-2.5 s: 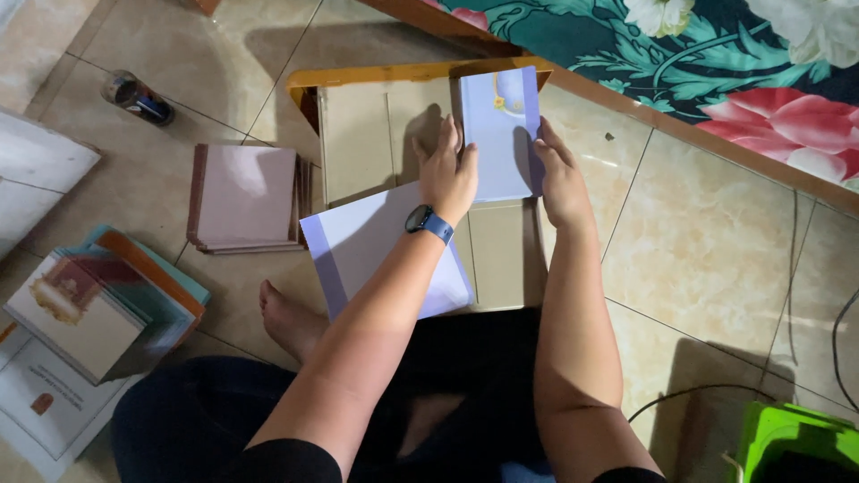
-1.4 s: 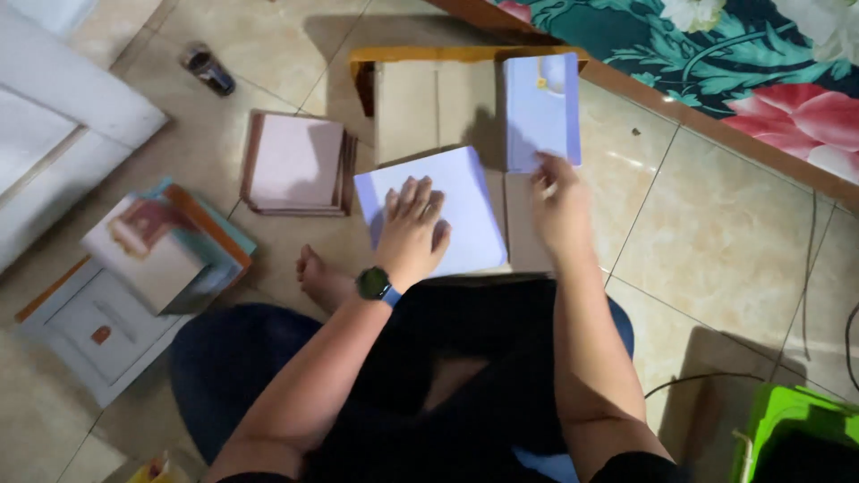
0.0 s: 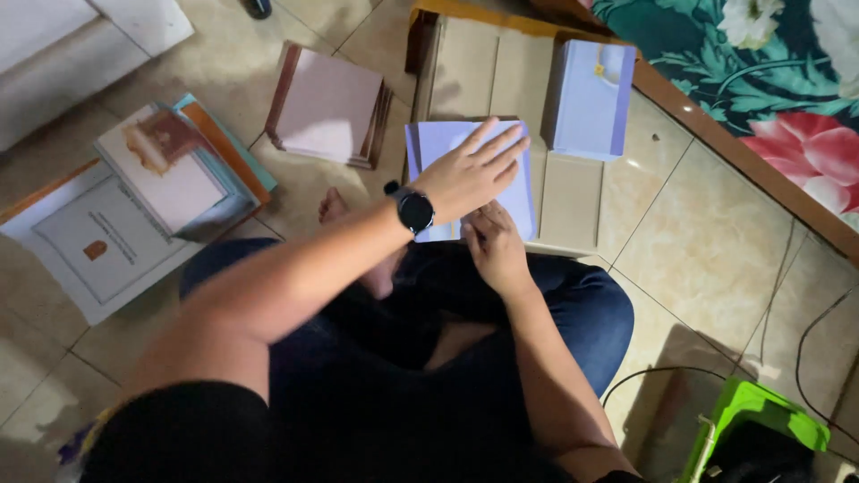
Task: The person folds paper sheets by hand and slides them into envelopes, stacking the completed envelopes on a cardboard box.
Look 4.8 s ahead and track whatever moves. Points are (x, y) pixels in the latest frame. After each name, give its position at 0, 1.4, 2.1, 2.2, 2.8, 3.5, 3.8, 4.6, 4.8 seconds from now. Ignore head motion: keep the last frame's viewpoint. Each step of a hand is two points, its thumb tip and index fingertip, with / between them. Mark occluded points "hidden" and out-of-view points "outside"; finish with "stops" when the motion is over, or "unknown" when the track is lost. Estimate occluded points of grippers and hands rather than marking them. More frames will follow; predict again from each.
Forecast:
lavender paper sheet: (459, 178) (431, 180) (430, 198) (433, 198) (439, 200) (433, 190) (424, 174) (602, 80) (593, 89)
left hand: (501, 171)/(515, 163) (453, 180)/(451, 135) (442, 214)/(464, 181) (443, 225)/(458, 179) (418, 206)/(405, 149) (418, 205)/(411, 125) (383, 151)/(374, 138) (572, 129)/(565, 78) (565, 157)/(564, 113)
right hand: (465, 225)/(462, 211) (478, 230)/(467, 190) (525, 188)/(530, 152) (524, 187)/(525, 154) (516, 194)/(515, 157) (512, 188)/(509, 159) (509, 185)/(506, 161) (621, 127)/(642, 99) (600, 142)/(618, 117)

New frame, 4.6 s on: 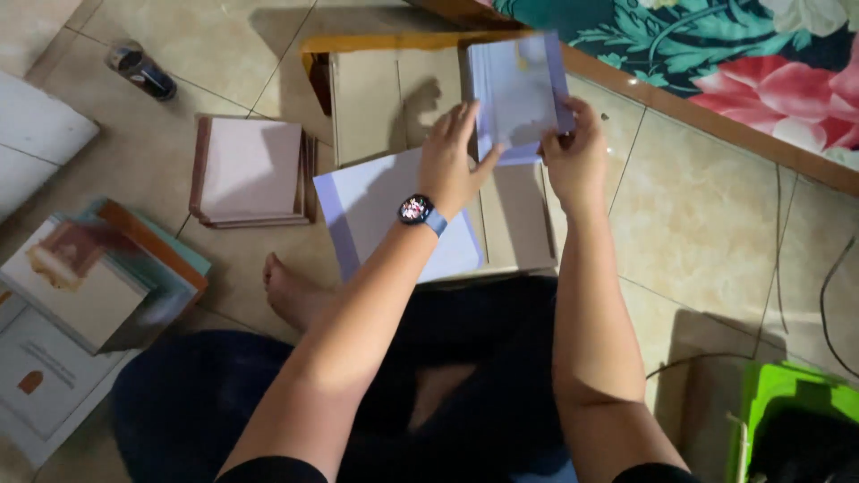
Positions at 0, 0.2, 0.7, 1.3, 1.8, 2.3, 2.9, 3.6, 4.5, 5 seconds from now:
lavender paper sheet: (519, 91) (519, 96) (516, 97) (510, 99) (495, 107) stops
lavender paper sheet: (389, 217) (389, 217) (389, 217) (389, 217) (389, 217) (389, 217) (390, 213) (350, 227) (367, 225) (364, 244)
left hand: (501, 145)/(479, 99) (506, 172)/(494, 130) (502, 168)/(495, 141) (498, 172)/(492, 143) (500, 155)/(478, 119) (408, 214)/(396, 179) (399, 213)/(394, 192) (365, 199)/(358, 161) (399, 226)/(418, 207) (379, 270)/(364, 212)
right hand: (551, 133)/(564, 101) (538, 149)/(551, 121) (516, 168)/(549, 116) (515, 166)/(546, 120) (526, 160)/(571, 105) (454, 236)/(473, 208) (423, 256)/(414, 219) (404, 257)/(382, 218) (427, 247)/(427, 209) (466, 234)/(449, 203)

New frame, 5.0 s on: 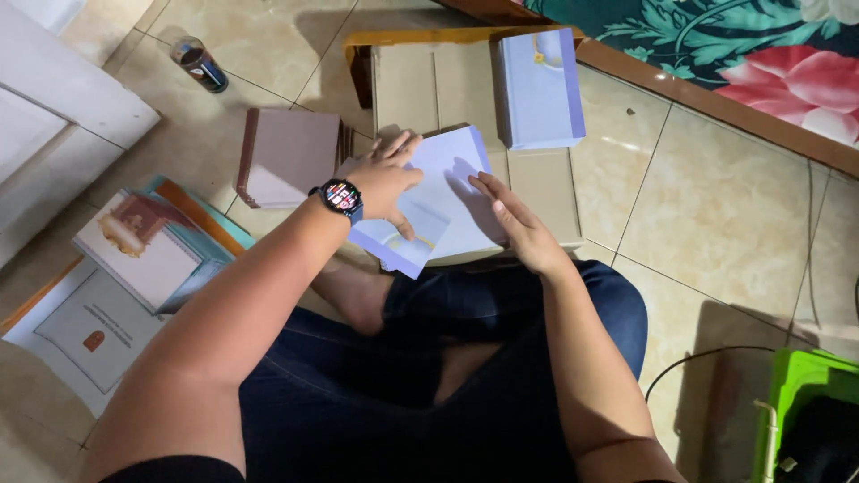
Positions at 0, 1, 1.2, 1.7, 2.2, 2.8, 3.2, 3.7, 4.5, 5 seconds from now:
lavender paper sheet: (400, 219) (525, 85) (565, 47) (540, 83) (538, 87) stops
lavender paper sheet: (454, 188) (454, 188) (454, 188) (454, 188) (454, 188) (454, 188) (454, 188) (454, 188) (409, 193) (401, 198)
left hand: (414, 244)/(400, 189) (483, 142)/(482, 130) (511, 105)/(505, 76) (531, 153)/(518, 107) (528, 153)/(515, 109) (526, 149)/(514, 113) (488, 108)/(485, 87) (433, 193)/(423, 162) (429, 177)/(424, 170) (412, 167)/(422, 171)
right hand: (499, 204)/(482, 177) (533, 152)/(557, 119) (578, 102)/(591, 71) (551, 122)/(565, 96) (539, 147)/(567, 102) (538, 145)/(562, 102) (556, 147)/(581, 92) (469, 222)/(491, 195) (445, 235)/(425, 194) (422, 240)/(421, 197)

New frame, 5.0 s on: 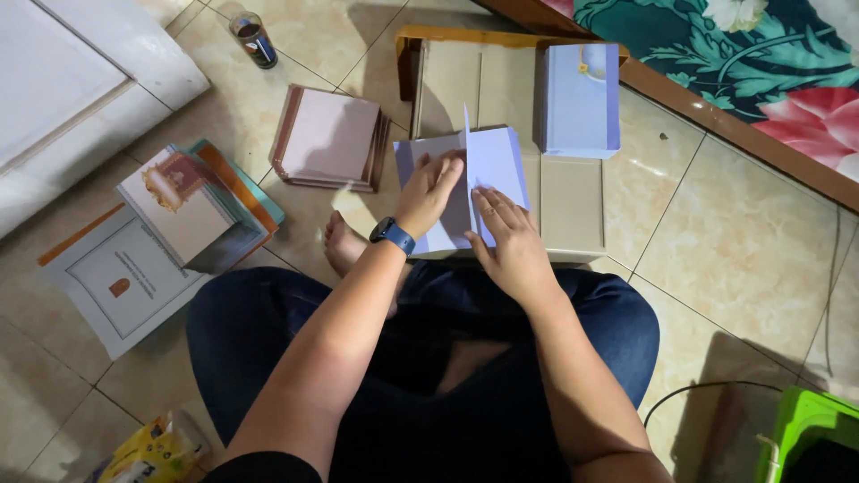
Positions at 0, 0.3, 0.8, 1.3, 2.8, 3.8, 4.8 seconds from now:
lavender paper sheet: (466, 185) (466, 187) (438, 187) (417, 193) (424, 204) (557, 103) (581, 100)
left hand: (462, 162)/(468, 168) (471, 170)/(469, 165) (436, 179)/(397, 111) (435, 172)/(433, 136) (439, 232)/(435, 166) (509, 137)/(503, 126) (558, 170)/(550, 123)
right hand: (465, 233)/(470, 191) (465, 233)/(472, 191) (481, 221)/(467, 194) (458, 225)/(447, 188) (485, 231)/(492, 185) (566, 170)/(586, 142) (601, 140)/(625, 111)

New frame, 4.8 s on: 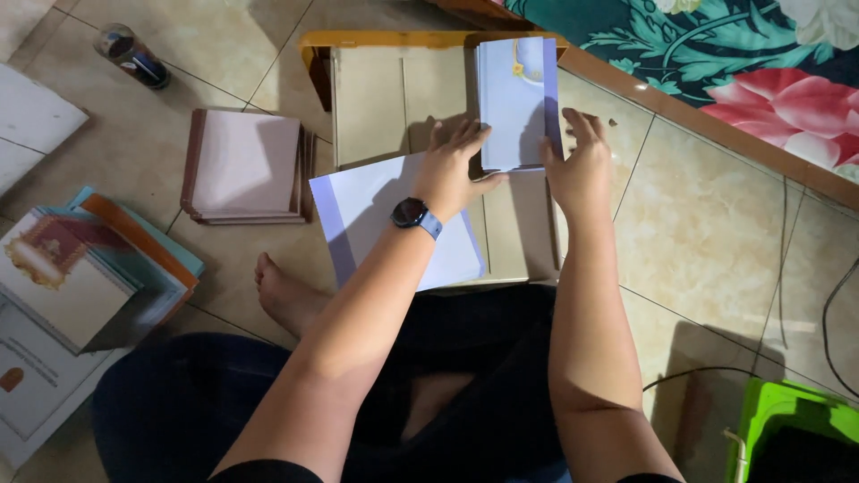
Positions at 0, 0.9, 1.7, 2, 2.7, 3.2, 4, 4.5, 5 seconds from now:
lavender paper sheet: (387, 223) (387, 223) (387, 223) (387, 223) (387, 223) (376, 234) (351, 237) (365, 235) (363, 249)
left hand: (504, 179)/(490, 128) (502, 169)/(493, 136) (506, 169)/(491, 134) (428, 215)/(415, 172) (411, 221)/(397, 179) (403, 241)/(404, 193) (379, 211)/(374, 173) (390, 217)/(409, 182) (381, 261)/(363, 203)
right hand: (545, 145)/(566, 111) (522, 170)/(550, 118) (524, 153)/(538, 123) (524, 149)/(537, 118) (451, 237)/(478, 212) (399, 297)/(401, 241) (398, 196)/(378, 161) (412, 277)/(425, 196) (432, 244)/(438, 196)

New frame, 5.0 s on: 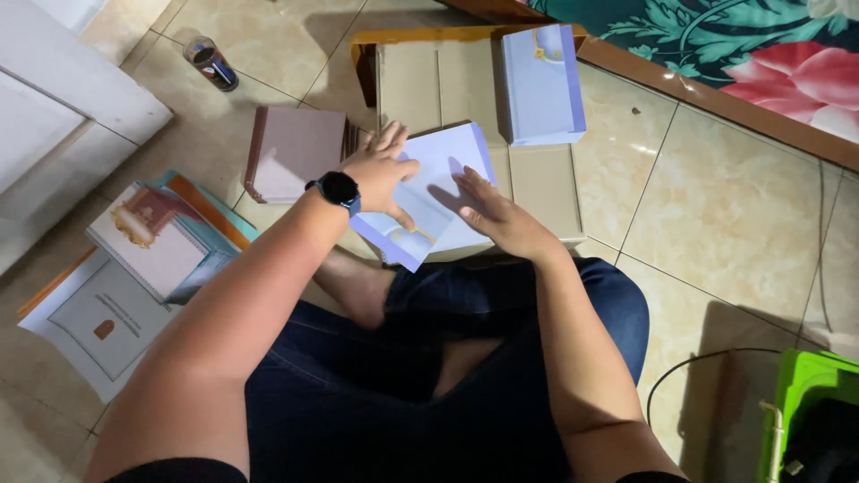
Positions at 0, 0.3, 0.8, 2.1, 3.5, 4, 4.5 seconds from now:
lavender paper sheet: (400, 215) (383, 215) (414, 181) (540, 86) stops
lavender paper sheet: (448, 174) (448, 174) (448, 174) (448, 174) (448, 174) (448, 174) (413, 190)
left hand: (414, 233)/(400, 181) (397, 221)/(374, 133) (351, 172)/(357, 141) (533, 149)/(514, 107) (521, 135)/(501, 92) (445, 196)/(431, 165) (431, 216)/(429, 176)
right hand: (461, 208)/(467, 170) (456, 212)/(458, 174) (503, 167)/(493, 158) (542, 147)/(573, 95) (570, 133)/(607, 78) (488, 227)/(510, 200) (442, 247)/(442, 198)

